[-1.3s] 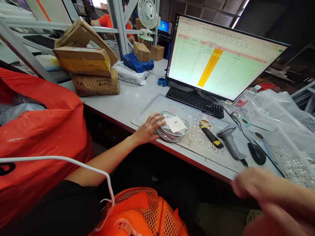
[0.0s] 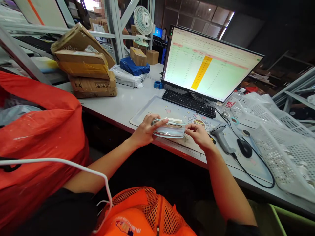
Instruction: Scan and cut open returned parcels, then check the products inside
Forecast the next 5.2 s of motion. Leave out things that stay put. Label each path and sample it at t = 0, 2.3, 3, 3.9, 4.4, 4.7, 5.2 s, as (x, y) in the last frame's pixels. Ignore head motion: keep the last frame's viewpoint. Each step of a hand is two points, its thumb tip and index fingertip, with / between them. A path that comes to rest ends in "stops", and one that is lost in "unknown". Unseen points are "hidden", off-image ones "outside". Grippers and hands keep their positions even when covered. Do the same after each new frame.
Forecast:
clear oval zip pouch with white label: (169, 128) (179, 121) (176, 115) (169, 112) (167, 103) stops
beige adhesive bra: (170, 127) (182, 121) hidden (196, 107) (186, 101) (185, 112) (185, 111)
left hand: (158, 129)/(168, 119) (168, 107)/(169, 110) (177, 126)/(178, 109) (171, 118)/(176, 101) (177, 85)/(184, 87) (179, 88)/(193, 97) (176, 87)/(194, 97)
right hand: (183, 130)/(184, 132) (178, 139)/(174, 142) (195, 107)/(194, 109) (206, 107)/(206, 110) (196, 111)/(196, 108) (185, 121)/(183, 122) (187, 122)/(185, 123)

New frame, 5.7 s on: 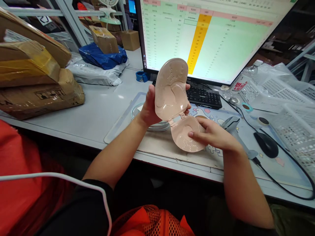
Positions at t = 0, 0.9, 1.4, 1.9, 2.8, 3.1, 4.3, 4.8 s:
clear oval zip pouch with white label: (140, 114) (156, 116) (162, 119) (165, 122) (159, 113) (162, 113) (157, 170) (153, 145)
beige adhesive bra: (177, 116) (197, 112) (183, 118) (166, 123) (162, 119) (165, 119) (166, 174) (164, 154)
left hand: (150, 80)/(189, 88) (158, 126)/(151, 96) (161, 129)/(156, 109) (162, 115)/(155, 114) (153, 112)/(148, 110) (155, 114)/(150, 110) (153, 167)/(156, 155) (129, 144)/(129, 119)
right hand: (189, 135)/(187, 129) (204, 105)/(208, 102) (186, 112)/(191, 109) unknown

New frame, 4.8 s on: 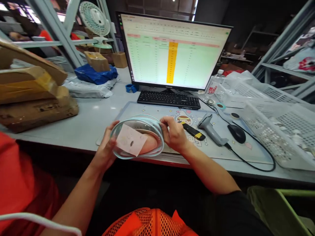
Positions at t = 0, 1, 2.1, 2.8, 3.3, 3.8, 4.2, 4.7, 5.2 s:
clear oval zip pouch with white label: (138, 138) (148, 124) stops
beige adhesive bra: (146, 144) (151, 125) (151, 127) (151, 128) (151, 128) (151, 128) stops
black marker pen: hidden (184, 109) (166, 109) (167, 113) (167, 114) (169, 112) (169, 113) (175, 105) (186, 148)
black pen cap: hidden hidden (135, 110) (135, 111) (135, 111) (135, 111) (135, 111) (134, 110) (151, 153)
left hand: (117, 136)/(118, 120) (140, 111)/(139, 118) (143, 118)/(141, 113) (142, 118)/(141, 113) (143, 118)/(141, 112) (143, 118)/(141, 113) (143, 118)/(141, 113) (141, 108)/(139, 110) (150, 160)/(151, 156)
right hand: (159, 125)/(157, 126) (184, 110)/(187, 107) (145, 111)/(148, 111) (148, 115)/(150, 118) (149, 116)/(150, 118) (151, 113)/(153, 115) (150, 113)/(153, 116) (152, 106)/(153, 108) (177, 136)/(154, 156)

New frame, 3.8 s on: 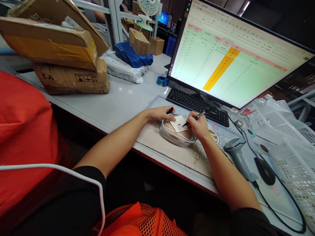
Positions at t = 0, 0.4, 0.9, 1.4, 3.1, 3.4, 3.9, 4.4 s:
beige adhesive bra: (179, 133) (179, 133) (180, 133) (186, 134) stops
black marker pen: (194, 119) (193, 119) (204, 115) (209, 168) (188, 115) stops
black pen cap: (170, 111) (170, 111) (170, 109) (190, 173) hidden hidden hidden hidden
black computer mouse: (265, 171) (265, 171) (265, 171) (265, 171) (261, 164) (259, 165) (259, 167) hidden
left hand: (176, 122)/(173, 114) (177, 122)/(173, 114) (180, 112)/(173, 112) (194, 185)/(186, 173) unknown
right hand: (188, 119)/(189, 123) (188, 120)/(189, 124) (194, 114)/(194, 116) (242, 174)/(199, 181) (256, 163)/(261, 156) (256, 166)/(258, 158) (257, 168)/(258, 161) unknown

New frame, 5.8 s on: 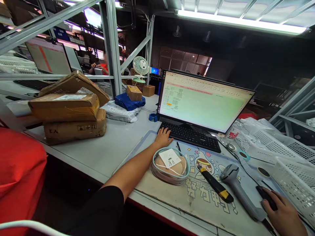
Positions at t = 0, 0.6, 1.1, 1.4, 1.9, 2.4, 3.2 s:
black computer mouse: (266, 198) (265, 197) (269, 198) (269, 200) (270, 199) (268, 197) (261, 191)
left hand: (172, 138)/(170, 131) (174, 139)/(171, 131) (176, 139)/(173, 132) (175, 139)/(173, 132) (175, 139)/(173, 131) (175, 140)/(175, 133) (177, 134)/(175, 127)

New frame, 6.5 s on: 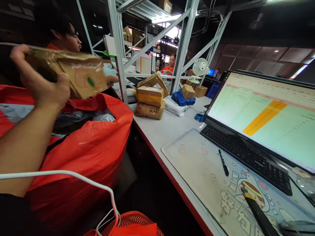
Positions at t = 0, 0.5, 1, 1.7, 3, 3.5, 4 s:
taped cardboard box with green logos: (69, 73) (217, 138) (217, 176) (213, 174) (199, 152) stops
gray barcode scanner: hidden outside outside (308, 202) (304, 223) stops
left hand: (91, 74)/(70, 28) (202, 141)/(208, 114) (201, 203)/(224, 219) (200, 196)/(216, 189) (189, 157)/(182, 139) stops

